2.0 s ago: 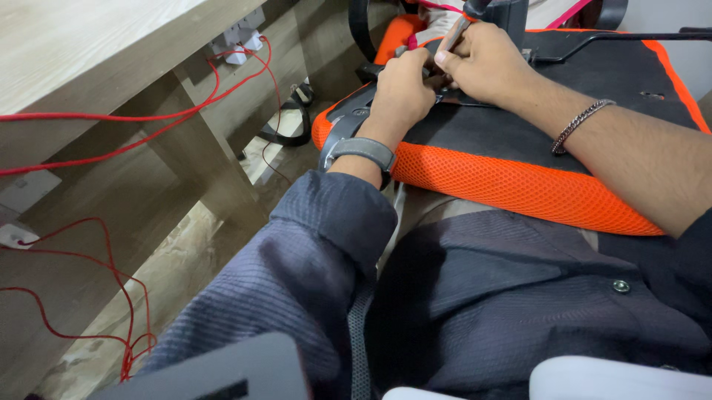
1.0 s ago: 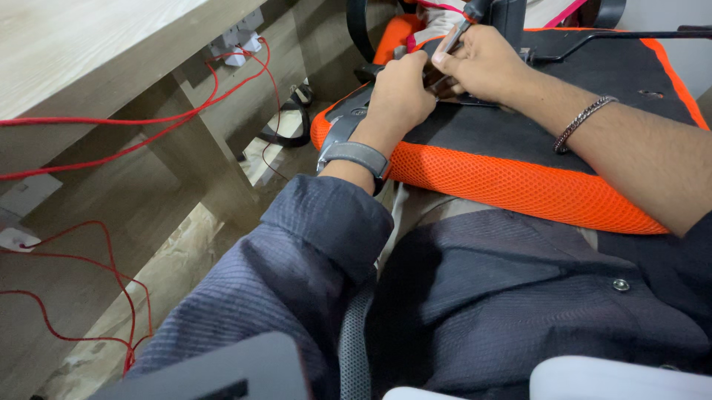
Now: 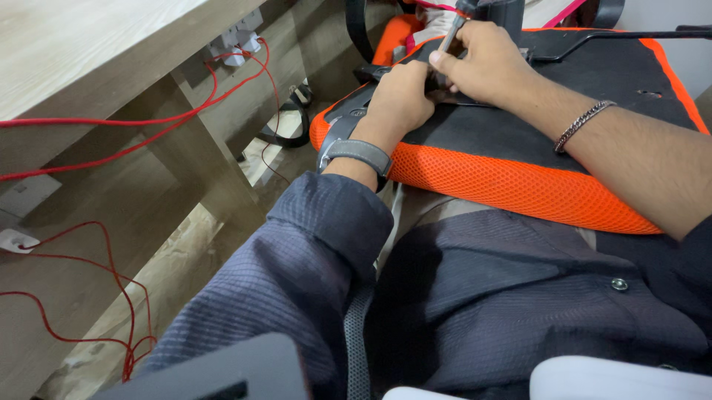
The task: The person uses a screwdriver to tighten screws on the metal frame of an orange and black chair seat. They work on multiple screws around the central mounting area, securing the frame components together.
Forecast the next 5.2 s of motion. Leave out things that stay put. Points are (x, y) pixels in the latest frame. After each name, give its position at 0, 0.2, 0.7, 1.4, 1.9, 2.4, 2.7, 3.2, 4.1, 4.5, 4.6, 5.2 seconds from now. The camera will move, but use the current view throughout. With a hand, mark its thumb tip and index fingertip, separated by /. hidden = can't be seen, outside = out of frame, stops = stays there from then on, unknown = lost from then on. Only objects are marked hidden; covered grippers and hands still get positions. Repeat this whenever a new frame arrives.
screwdriver with black and orange handle: (454, 29) (459, 23) (467, 19) (454, 18) (472, 18) (475, 21) (476, 20) (472, 26) (464, 33) (466, 31) (466, 31) (470, 22)
left hand: (434, 96)/(428, 80) (440, 100)/(430, 85) (434, 90)/(424, 82) (421, 110)/(418, 95) (428, 110)/(422, 96) (440, 103)/(429, 88) (437, 108)/(426, 95) (439, 111)/(427, 103) (428, 109)/(420, 100) (427, 113)/(420, 101) (427, 112)/(421, 100) (444, 108)/(436, 93)
right hand: (436, 57)/(447, 59) (440, 49)/(445, 53) (448, 36)/(452, 41) (439, 27)/(442, 55) (454, 16)/(452, 52) (458, 19)/(452, 53) (459, 16)/(454, 53) (455, 25)/(451, 60) (444, 37)/(444, 68) (446, 33)/(445, 66) (447, 32)/(447, 65) (453, 23)/(453, 60)

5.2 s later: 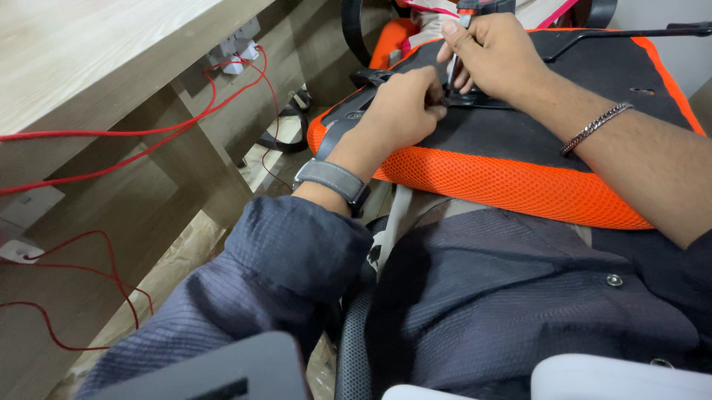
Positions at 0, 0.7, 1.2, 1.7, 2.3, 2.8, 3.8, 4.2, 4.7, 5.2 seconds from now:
screwdriver with black and orange handle: (463, 26) (459, 21) (450, 44) (460, 30) stops
left hand: (440, 110)/(432, 96) (427, 109)/(421, 104) (424, 111)/(418, 104) (433, 115)/(427, 105) (433, 112)/(425, 107) (438, 113)/(425, 105) (434, 111)/(426, 102) (426, 109)/(420, 103) (431, 112)/(416, 100) (434, 110)/(419, 105)
right hand: (446, 27)/(447, 63) (441, 22)/(441, 53) (429, 57)/(437, 74) (439, 38)/(443, 61) stops

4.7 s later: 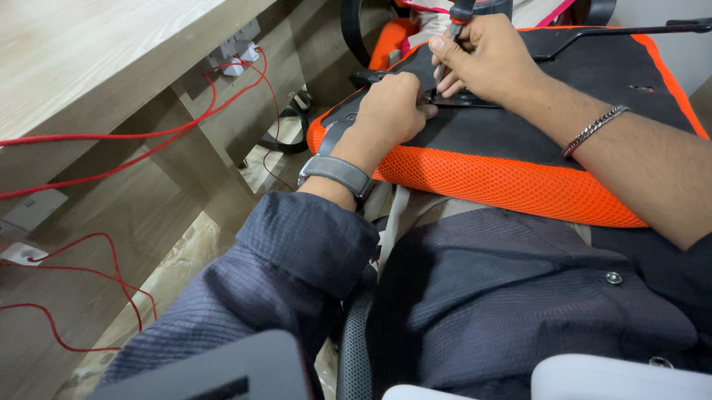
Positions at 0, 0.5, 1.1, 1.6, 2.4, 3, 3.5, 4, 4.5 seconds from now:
screwdriver with black and orange handle: (454, 32) (454, 32) (454, 35) (452, 35) (453, 33) (463, 21) (464, 24) (479, 15) (477, 15)
small metal screw: hidden hidden hidden hidden hidden (438, 90) (442, 96) (436, 65) (434, 64)
left hand: (430, 113)/(415, 101) (433, 110)/(418, 106) (438, 116)/(423, 109) (437, 114)/(425, 103) (439, 114)/(425, 102) (440, 105)/(423, 98) (446, 117)/(437, 107) (430, 68)/(429, 72) (432, 72)/(434, 66)
right hand: (434, 41)/(439, 63) (435, 42)/(438, 66) (434, 44)/(438, 68) (435, 44)/(438, 67) (436, 42)/(439, 65) (446, 28)/(446, 55) (446, 28)/(449, 60) outside/(465, 22) outside/(460, 25)

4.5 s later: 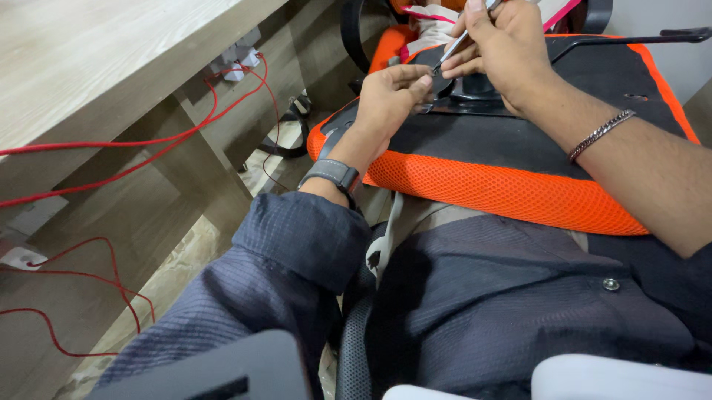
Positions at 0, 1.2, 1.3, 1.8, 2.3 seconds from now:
screwdriver with black and orange handle: (474, 26) (449, 37) (447, 36) (454, 29) (465, 23)
small metal screw: (432, 72) (404, 76) (404, 76) (403, 72) (414, 60)
left hand: (430, 80)/(432, 74) (409, 77)/(410, 73) (409, 78)/(408, 72) (411, 75)/(406, 69) (407, 64)/(414, 57)
right hand: outside/(457, 35) (431, 32)/(422, 54) (431, 31)/(423, 54) (441, 24)/(433, 44) (458, 7)/(450, 20)

